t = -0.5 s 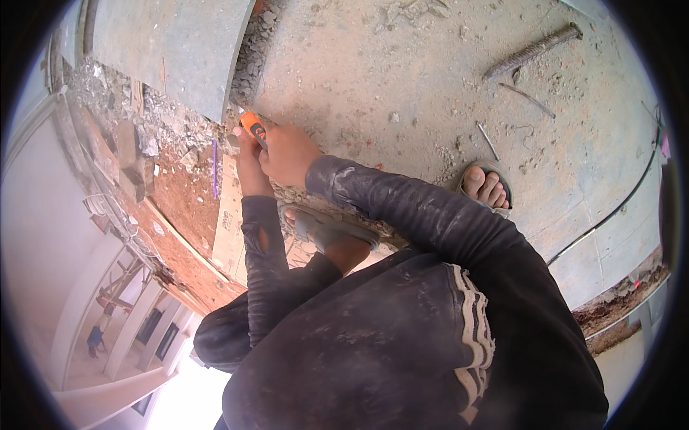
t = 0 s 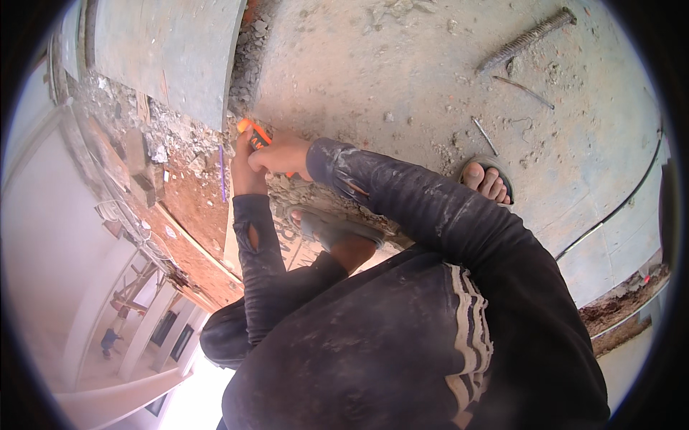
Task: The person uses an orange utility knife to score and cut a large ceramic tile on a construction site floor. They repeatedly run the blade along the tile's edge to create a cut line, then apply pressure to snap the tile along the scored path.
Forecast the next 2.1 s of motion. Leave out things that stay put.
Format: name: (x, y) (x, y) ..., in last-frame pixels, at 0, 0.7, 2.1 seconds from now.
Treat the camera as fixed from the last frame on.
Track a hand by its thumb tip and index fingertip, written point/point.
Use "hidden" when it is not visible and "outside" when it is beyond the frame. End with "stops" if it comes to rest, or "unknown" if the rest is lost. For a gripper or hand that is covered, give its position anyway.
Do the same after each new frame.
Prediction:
orange utility knife: (263, 139) (262, 137) (357, 106)
left hand: (244, 133)/(256, 131) (255, 120)/(262, 125) (256, 85)/(251, 88)
right hand: (259, 167)/(266, 161) (267, 168)/(266, 152) (375, 144)/(384, 140)

